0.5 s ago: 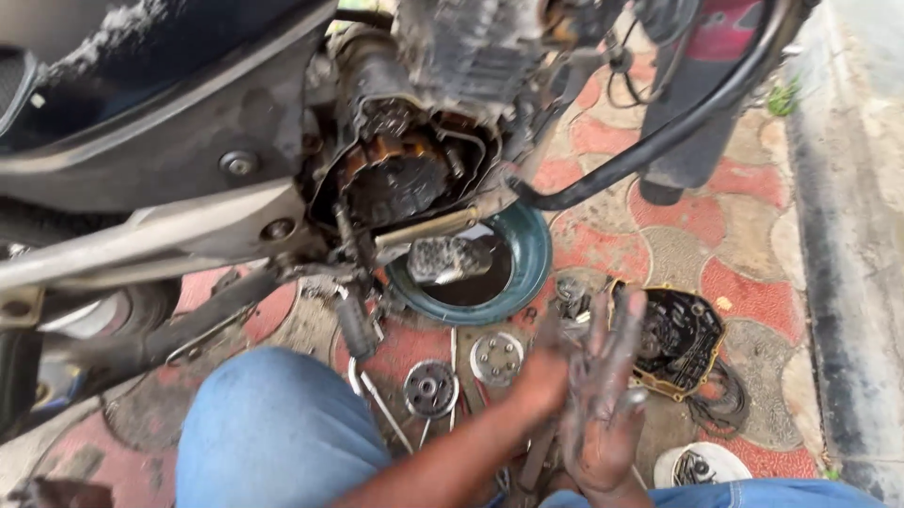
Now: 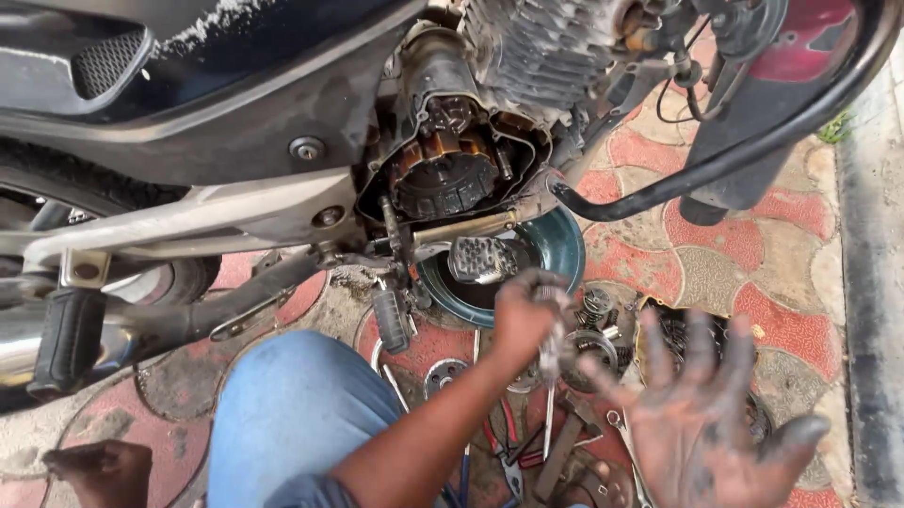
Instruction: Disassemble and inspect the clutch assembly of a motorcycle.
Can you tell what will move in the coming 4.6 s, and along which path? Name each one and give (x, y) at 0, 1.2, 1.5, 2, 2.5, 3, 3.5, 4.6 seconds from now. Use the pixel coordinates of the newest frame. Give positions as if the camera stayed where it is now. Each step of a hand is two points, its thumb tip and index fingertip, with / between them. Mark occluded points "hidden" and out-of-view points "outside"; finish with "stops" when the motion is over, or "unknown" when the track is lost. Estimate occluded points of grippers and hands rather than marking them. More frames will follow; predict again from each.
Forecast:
greasy grey rag: (554, 325) (578, 344) (589, 337) (597, 365) (589, 336) (525, 335) (530, 343) (545, 364)
left hand: (565, 317)/(565, 285) (580, 303)/(579, 304) (586, 332)/(570, 291) (595, 338)/(577, 298) (604, 335)/(566, 284) (530, 301)/(531, 287) (525, 307)/(522, 281) (523, 296)/(533, 319)
right hand: (804, 415)/(729, 319) (730, 385)/(692, 307) (616, 389)/(626, 319) (680, 363)/(655, 306) (647, 350)/(611, 311) (638, 374)/(607, 328) (596, 373)/(582, 336) (582, 380)/(548, 360)

